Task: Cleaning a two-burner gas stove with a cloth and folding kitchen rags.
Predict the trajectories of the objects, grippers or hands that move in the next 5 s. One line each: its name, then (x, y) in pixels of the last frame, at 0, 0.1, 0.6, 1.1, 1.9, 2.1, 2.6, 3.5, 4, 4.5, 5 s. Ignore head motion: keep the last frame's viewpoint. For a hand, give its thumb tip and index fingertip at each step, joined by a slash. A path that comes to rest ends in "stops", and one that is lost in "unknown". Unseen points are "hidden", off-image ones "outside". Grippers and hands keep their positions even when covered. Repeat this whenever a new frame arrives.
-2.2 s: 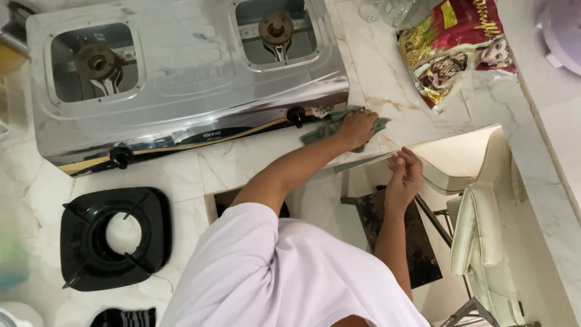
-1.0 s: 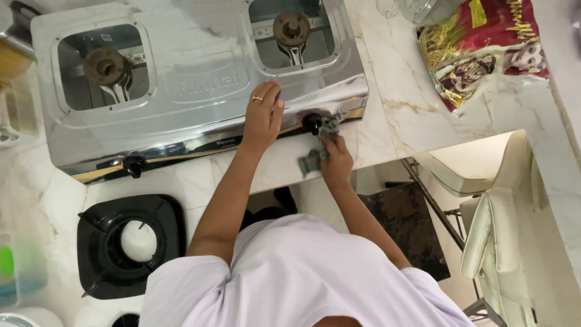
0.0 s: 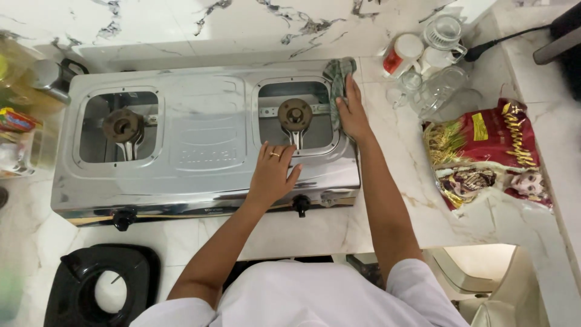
green striped cloth: (339, 82) (342, 102) (356, 134) (343, 106) (339, 78) (342, 123) (264, 151) (163, 84) (79, 137) (94, 185) (148, 179)
left hand: (300, 166)/(294, 148) (301, 163)/(295, 146) (307, 160)/(300, 146) (306, 161)/(299, 147) (307, 163)/(300, 149) (306, 163)/(298, 148) (225, 186)/(220, 179) (199, 197)/(191, 184) (201, 198)/(193, 183) (205, 199)/(193, 187) (196, 232)/(186, 226)
right hand: (338, 102)/(348, 76) (343, 116)/(355, 92) (357, 145)/(352, 132) (348, 111)/(336, 105) (335, 99)/(334, 79) (351, 149)/(341, 127) (283, 150)/(262, 124) (127, 70)/(158, 71) (77, 138)/(85, 132) (88, 223)/(86, 218) (161, 199)/(132, 192)

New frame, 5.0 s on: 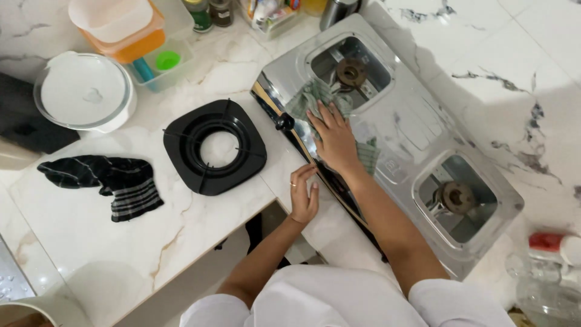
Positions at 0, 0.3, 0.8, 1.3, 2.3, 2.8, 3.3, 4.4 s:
green striped cloth: (327, 116) (378, 135) (430, 106) (359, 127) (329, 226) (273, 108) hidden (318, 211)
steel two-burner gas stove: (390, 150) (390, 150) (390, 150) (390, 150) (388, 148) (401, 133) (407, 116) (395, 157)
left hand: (314, 181)/(316, 170) (304, 188)/(306, 179) (294, 199)/(297, 190) (303, 180)/(306, 172) (320, 150)/(322, 152) (336, 137)/(343, 142) (341, 113)/(351, 125) (325, 129)/(338, 144)
right hand: (315, 135)/(310, 112) (352, 149)/(359, 129) (415, 117)/(422, 103) (332, 131)/(337, 113) (315, 249)/(310, 225) (274, 128)/(277, 109) (350, 178)/(364, 171) (299, 211)/(291, 203)

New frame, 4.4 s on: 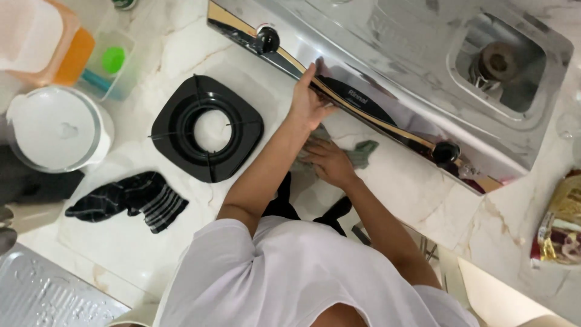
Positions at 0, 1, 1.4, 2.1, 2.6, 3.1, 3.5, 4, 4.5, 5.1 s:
green striped cloth: (336, 153) (353, 147) stops
steel two-burner gas stove: (399, 64) (425, 137) stops
black cloth with white stripes: (134, 198) (134, 198) (125, 190) (376, 290) outside outside outside outside outside outside
left hand: (311, 64)/(332, 73) (250, 146)/(237, 137) (137, 177)/(105, 179) outside/(372, 325) outside outside outside outside outside outside
right hand: (317, 160)/(306, 155) (358, 194)/(356, 190) (301, 218)/(298, 215) (363, 313)/(379, 305) outside outside outside outside outside outside

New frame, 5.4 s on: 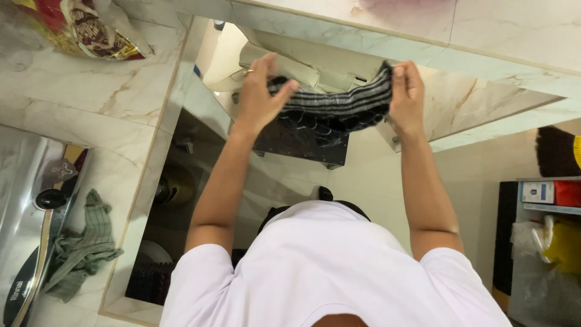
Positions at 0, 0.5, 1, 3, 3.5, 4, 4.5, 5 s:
black cloth with white stripes: (334, 107) (376, 133) (364, 114) (335, 75) (345, 76) (334, 73) (342, 70) (351, 78)
left hand: (297, 86)/(280, 58) (378, 117)/(367, 119) (318, 82)/(314, 94) (295, 49)/(291, 33) (297, 49)/(288, 45) (301, 85)/(302, 89) (401, 71)/(399, 78) outside
right hand: (397, 70)/(390, 79) (363, 146)/(369, 130) (395, 143)/(392, 139) (375, 56)/(386, 34) (381, 66)/(388, 45) (395, 92)/(391, 98) (383, 101)/(388, 96) (516, 145)/(509, 148)

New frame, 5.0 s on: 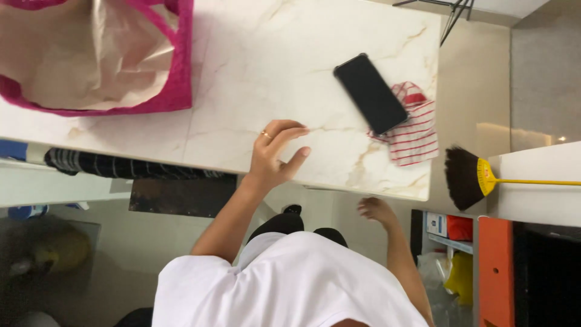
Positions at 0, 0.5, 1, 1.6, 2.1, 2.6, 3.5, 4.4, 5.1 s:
red and yellow checked cloth: hidden hidden hidden hidden outside outside outside (155, 3) outside
left hand: (305, 142)/(300, 135) (424, 123)/(429, 109) (447, 116)/(444, 94) (439, 48)/(425, 41) outside outside outside outside (158, 0)/(168, 28)
right hand: (364, 201)/(360, 203) (467, 118)/(465, 109) (442, 73)/(435, 74) (402, 23)/(391, 20) outside outside outside outside outside

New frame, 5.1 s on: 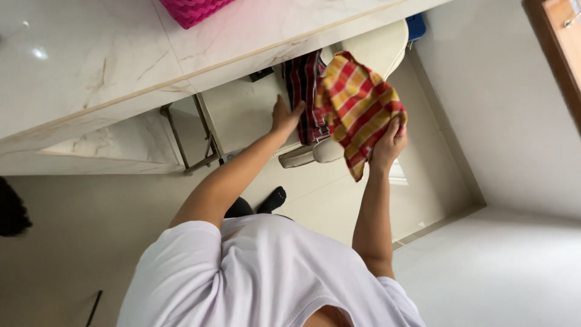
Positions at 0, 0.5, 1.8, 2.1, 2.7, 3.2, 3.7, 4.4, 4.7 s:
red and black plaid cloth: (306, 95) (283, 117) hidden hidden hidden hidden hidden hidden hidden
red and yellow checked cloth: (361, 109) (251, 154) outside outside outside outside outside outside outside
left hand: (305, 102)/(289, 92) (211, 140)/(232, 131) outside outside outside outside outside outside outside
right hand: (398, 119)/(390, 114) (276, 146)/(257, 139) outside outside outside outside outside outside outside

